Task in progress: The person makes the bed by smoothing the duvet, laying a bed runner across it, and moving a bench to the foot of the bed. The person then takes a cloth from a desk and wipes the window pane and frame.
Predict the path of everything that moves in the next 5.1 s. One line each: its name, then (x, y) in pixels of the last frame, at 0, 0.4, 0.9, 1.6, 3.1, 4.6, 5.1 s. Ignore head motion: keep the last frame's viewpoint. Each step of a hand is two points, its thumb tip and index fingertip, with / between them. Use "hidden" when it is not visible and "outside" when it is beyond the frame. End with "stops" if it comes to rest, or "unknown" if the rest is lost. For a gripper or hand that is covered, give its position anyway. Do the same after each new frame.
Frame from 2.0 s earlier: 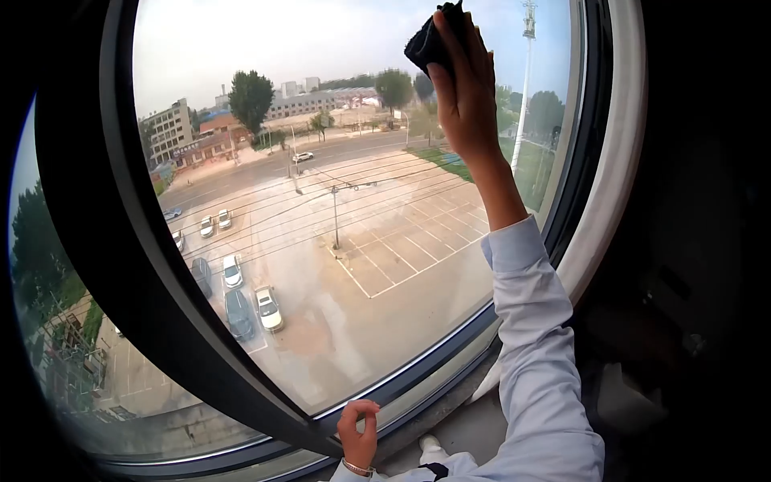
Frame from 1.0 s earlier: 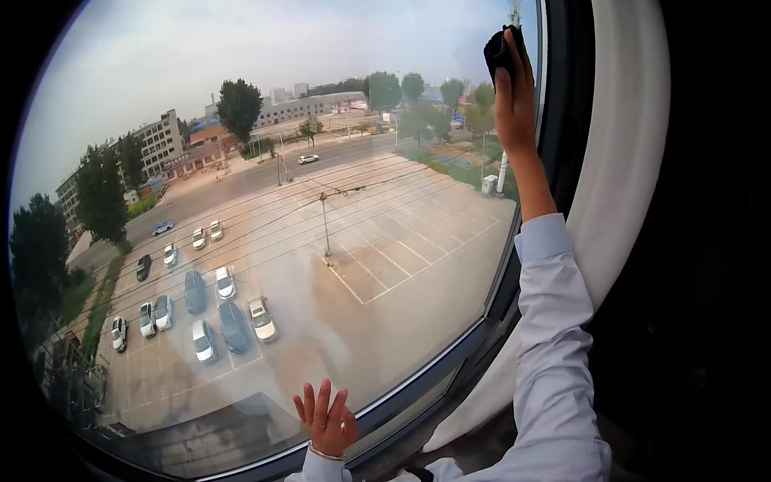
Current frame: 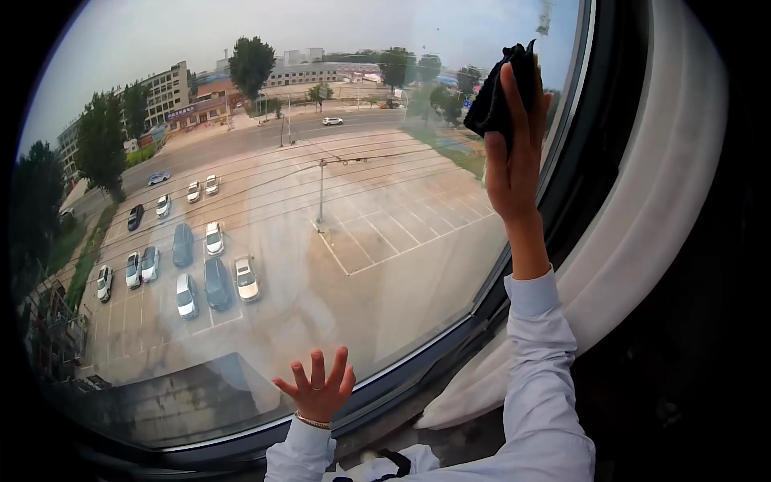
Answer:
black cleaning cloth: (501, 99) (71, 190) hidden hidden (495, 182) (282, 325) (96, 382)
left hand: (346, 368)/(340, 348) (283, 424)/(295, 411) (174, 449)/(173, 434) (114, 458)/(108, 445) (271, 426)/(263, 408) (256, 435)/(240, 420) (190, 467)/(177, 451)
right hand: (493, 130)/(502, 72) (99, 254)/(52, 181) unknown

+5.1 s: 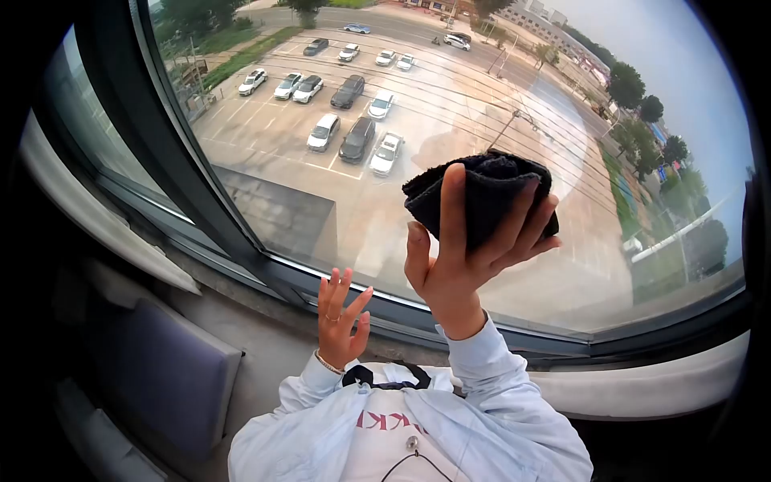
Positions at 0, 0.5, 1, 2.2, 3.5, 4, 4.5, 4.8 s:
black cleaning cloth: (479, 199) (234, 155) (341, 237) (637, 324) (388, 271) (272, 250) (391, 299) (491, 318)
left hand: (363, 313)/(370, 291) (274, 306)/(274, 283) (283, 299)/(284, 277) (504, 312)/(518, 295) (379, 312)/(394, 300) (270, 312)/(282, 301) (306, 316)/(323, 309) (378, 310)/(404, 316)
right hand: (416, 225)/(447, 170) (221, 180)/(201, 156) (329, 247)/(313, 233) (627, 328)/(643, 321) (370, 294)/(365, 273) (279, 270)/(267, 253) (395, 312)/(389, 302) (486, 323)/(476, 315)

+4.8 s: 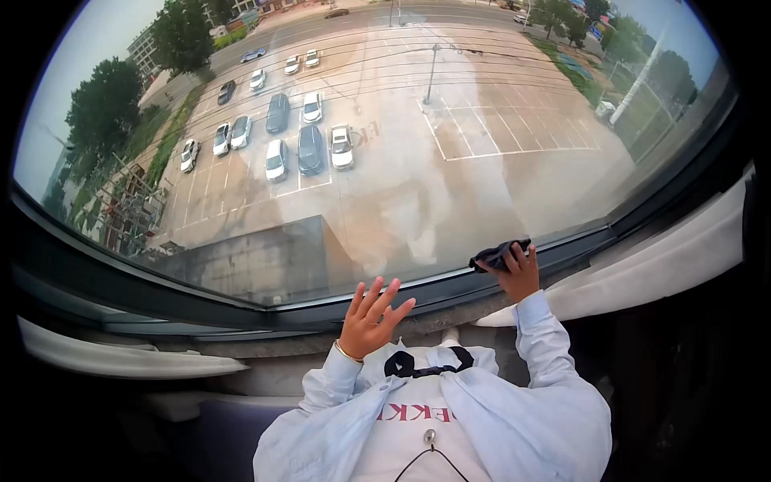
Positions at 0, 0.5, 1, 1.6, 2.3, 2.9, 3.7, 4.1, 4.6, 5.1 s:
black cleaning cloth: (499, 255) (613, 216) (623, 216) (565, 245) (377, 269) (398, 294) (574, 245) (610, 232) (533, 266) (428, 282)
left hand: (385, 309)/(410, 303) (485, 291)/(513, 282) (483, 264)/(509, 253) (498, 282)/(516, 273) (386, 328)/(401, 317) (400, 323)/(409, 319) (461, 298)/(478, 279) (453, 292)/(466, 276) (458, 303)/(473, 291) (375, 364)/(381, 356)
right hand: (497, 262)/(482, 261) (606, 218)/(619, 211) (625, 214)/(628, 216) (565, 243)/(574, 242) (381, 284)/(372, 278) (413, 313)/(402, 305) (574, 258)/(572, 241) (605, 238)/(613, 226) (532, 264)/(536, 264) (437, 271)/(427, 268)

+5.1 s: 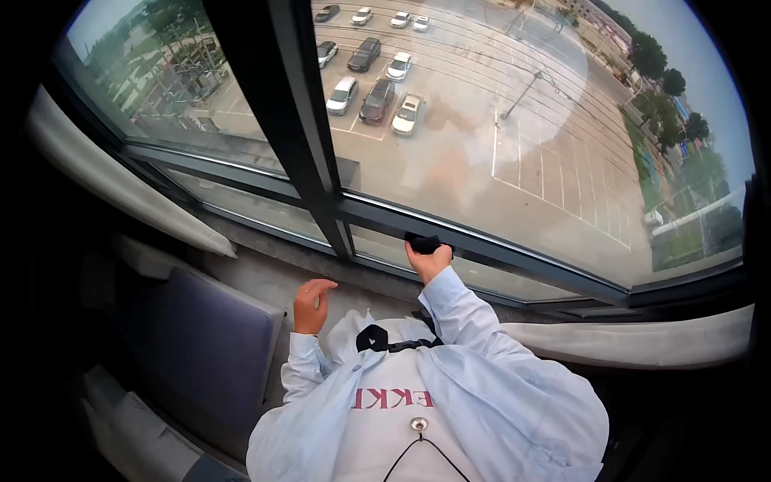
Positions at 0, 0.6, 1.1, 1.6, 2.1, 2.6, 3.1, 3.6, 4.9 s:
black cleaning cloth: (423, 243) (319, 222) (160, 52) outside hidden hidden hidden (65, 82) hidden
white sheer curtain: (108, 187) (108, 187) (108, 187) (108, 187) (108, 187) (108, 187) hidden hidden (91, 182)
left hand: (323, 292)/(333, 286) (252, 305)/(257, 298) (211, 279)/(215, 271) (187, 169)/(190, 156) (131, 118)/(122, 106) (100, 118)/(95, 107) unknown
right hand: (438, 237)/(429, 229) (336, 216)/(324, 213) (154, 69)/(176, 37) (149, 2)/outside unknown

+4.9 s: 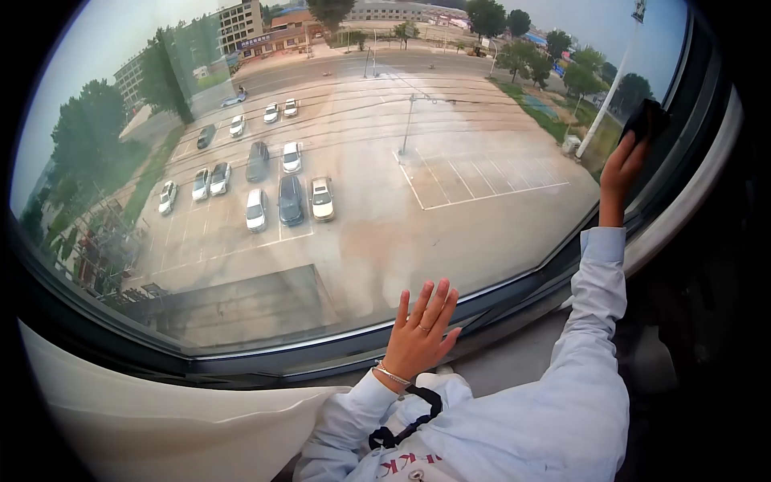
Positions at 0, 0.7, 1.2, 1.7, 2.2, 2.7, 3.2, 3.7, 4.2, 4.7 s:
black cleaning cloth: (643, 125) (609, 181) (595, 193) (430, 209) (158, 275) (98, 305) (258, 287) (549, 204) (554, 234) (333, 283)
white sheer curtain: (163, 428) (163, 428) (163, 428) (163, 428) (98, 449) hidden (92, 425) (166, 421) stops
left hand: (456, 327)/(452, 290) (437, 294)/(440, 275) (448, 284)/(446, 268) (371, 322)/(370, 302) (141, 370)/(135, 348) (144, 413)/(137, 390) (191, 352)/(169, 323) (387, 306)/(351, 274) (406, 287)/(363, 260) (380, 330)/(392, 311)
right hand: (632, 131)/(645, 112) (596, 188)/(612, 174) (583, 203)/(611, 187) (400, 240)/(397, 201) (154, 302)/(134, 288) (108, 327)/(106, 321) (256, 304)/(245, 297) (532, 221)/(539, 194) (548, 238)/(561, 227) (323, 305)/(318, 281)

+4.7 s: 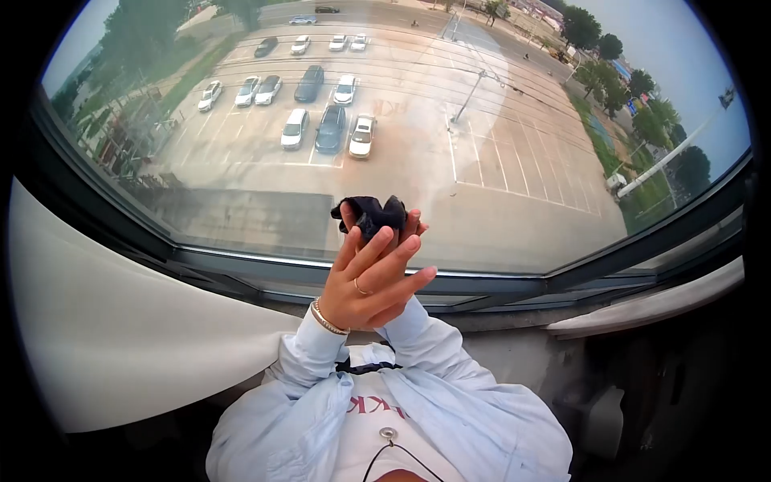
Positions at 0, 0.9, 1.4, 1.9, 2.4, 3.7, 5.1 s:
black cleaning cloth: (370, 217) (162, 219) (397, 243) (564, 257) (555, 267) (271, 243) (533, 262)
white sheer curtain: (127, 331) (60, 325) (167, 318) (167, 318) (167, 318) (190, 357) (276, 312)
left hand: (404, 285)/(428, 269) (169, 286)/(166, 267) (252, 252)/(265, 249) (420, 266)/(441, 256) (378, 271)/(401, 254) (276, 311)/(273, 294) (438, 282)/(425, 252)
right hand: (349, 237)/(355, 210) (167, 235)/(165, 228) (391, 253)/(391, 235) (550, 254)/(573, 252) (555, 261)/(561, 260) (276, 257)/(267, 246) (523, 265)/(537, 256)

